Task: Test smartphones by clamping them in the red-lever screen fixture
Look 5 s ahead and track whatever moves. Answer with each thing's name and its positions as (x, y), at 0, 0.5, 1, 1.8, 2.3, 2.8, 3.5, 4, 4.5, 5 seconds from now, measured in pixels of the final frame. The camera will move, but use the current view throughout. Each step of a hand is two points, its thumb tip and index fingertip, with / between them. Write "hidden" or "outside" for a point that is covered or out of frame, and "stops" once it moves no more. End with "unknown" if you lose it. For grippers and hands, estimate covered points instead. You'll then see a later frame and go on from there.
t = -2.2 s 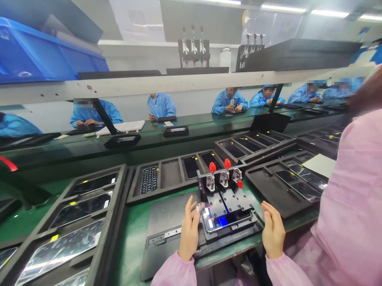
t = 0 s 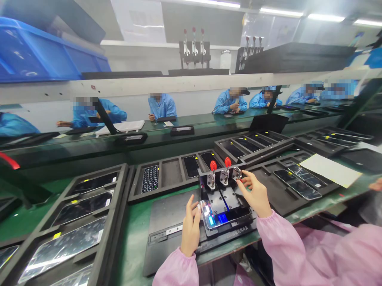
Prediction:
smartphone with lit screen: (226, 215) (226, 215) (226, 215) (228, 216) (193, 222) (157, 236) stops
black sliding phone holder: (229, 226) (229, 226) (229, 226) (230, 227) (195, 238) (162, 255) stops
left hand: (198, 208)/(193, 196) (194, 207)/(189, 196) (207, 219)/(191, 197) (217, 243)/(198, 192) (175, 251)/(174, 203) (138, 268)/(122, 231) (138, 268)/(128, 243) (142, 266)/(136, 239) (144, 264)/(123, 238) (139, 253)/(126, 233)

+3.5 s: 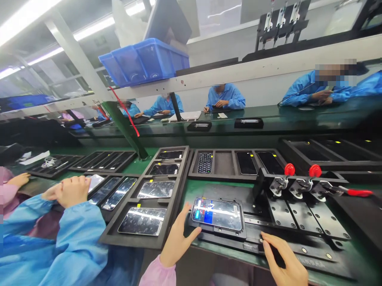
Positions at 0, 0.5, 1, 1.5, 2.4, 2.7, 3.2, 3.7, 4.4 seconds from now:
left hand: (196, 227)/(190, 205) (199, 228)/(196, 205) (200, 227)/(188, 200) (197, 216)/(189, 197) (209, 198)/(211, 201) stops
right hand: (266, 247)/(263, 238) (255, 241)/(253, 228) (231, 228)/(227, 210) (235, 218)/(232, 203) (253, 241)/(249, 229) (253, 239)/(249, 227) (259, 227)/(254, 217) (262, 235)/(257, 234) (265, 247)/(261, 244)

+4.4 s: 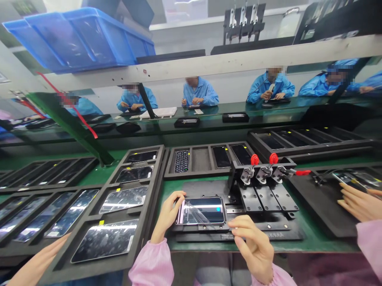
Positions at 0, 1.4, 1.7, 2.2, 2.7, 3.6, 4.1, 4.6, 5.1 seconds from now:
smartphone with lit screen: (201, 211) (201, 211) (201, 211) (214, 211) (222, 210) stops
black sliding phone holder: (201, 226) (201, 226) (201, 227) (211, 227) (216, 226) (225, 225) stops
red clamp lever: (303, 172) (303, 172) (303, 172) (303, 172) (303, 172) (303, 172) (303, 172) (291, 157) (289, 155)
red clamp lever: (255, 160) (255, 160) (255, 160) (255, 160) (255, 160) (255, 160) (255, 160) (255, 160) (253, 178)
left hand: (183, 198)/(185, 201) (183, 198)/(185, 199) (184, 197)/(185, 200) (194, 197)/(198, 197) (206, 208)/(205, 204) (213, 206)/(213, 207) stops
right hand: (237, 237)/(234, 235) (266, 268)/(252, 269) (230, 234)/(232, 237) (219, 222)/(215, 215) (223, 224)/(221, 214) (230, 243)/(232, 234) (300, 188)/(314, 175) (284, 158)/(283, 147) (257, 192)/(251, 181)

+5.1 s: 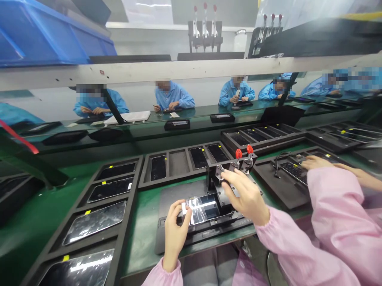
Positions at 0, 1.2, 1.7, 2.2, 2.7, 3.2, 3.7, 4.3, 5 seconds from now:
red clamp lever: (224, 174) (221, 182) stops
left hand: (190, 210)/(190, 211) (188, 210)/(189, 209) (189, 211)/(190, 209) (187, 210)/(192, 204) (186, 209)/(191, 203) (185, 210)/(190, 209) (185, 213)/(192, 213) (184, 210)/(188, 200) (184, 210)/(187, 199)
right hand: (226, 186)/(220, 176) (209, 206)/(201, 192) (203, 209)/(196, 187) (260, 194)/(248, 183) (252, 220)/(244, 215) (251, 220)/(246, 221) (251, 220)/(246, 224) (248, 221)/(245, 226) (247, 221)/(244, 224)

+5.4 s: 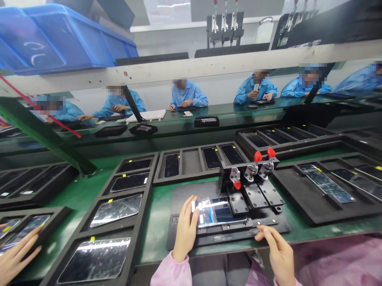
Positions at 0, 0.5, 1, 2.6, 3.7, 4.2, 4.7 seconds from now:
red clamp lever: (237, 185) (237, 185) (237, 185) (237, 185) (242, 163) stops
right hand: (264, 231)/(260, 234) (264, 231)/(260, 234) (266, 232)/(263, 244) (238, 195)/(238, 177) unknown

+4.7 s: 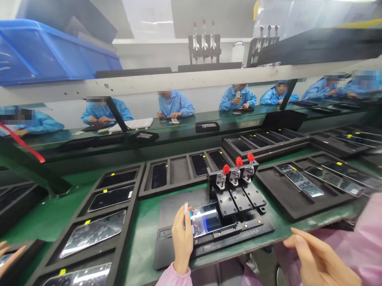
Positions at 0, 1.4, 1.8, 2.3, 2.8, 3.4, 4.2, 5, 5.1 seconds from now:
smartphone with lit screen: (205, 220) (221, 215) stops
black sliding phone holder: (208, 234) (224, 228) stops
red clamp lever: (239, 162) (240, 165) (243, 187) (238, 186) stops
left hand: (188, 213)/(190, 205) (200, 215)/(203, 208) (199, 215)/(202, 207) (199, 215)/(202, 209) (198, 215)/(205, 208) (197, 216)/(203, 206) stops
right hand: (296, 236)/(296, 229) (241, 167)/(236, 167) (243, 205)/(244, 189) (237, 204)/(238, 187) (272, 242)/(266, 236) (276, 249)/(270, 245) (272, 248)/(267, 245) stops

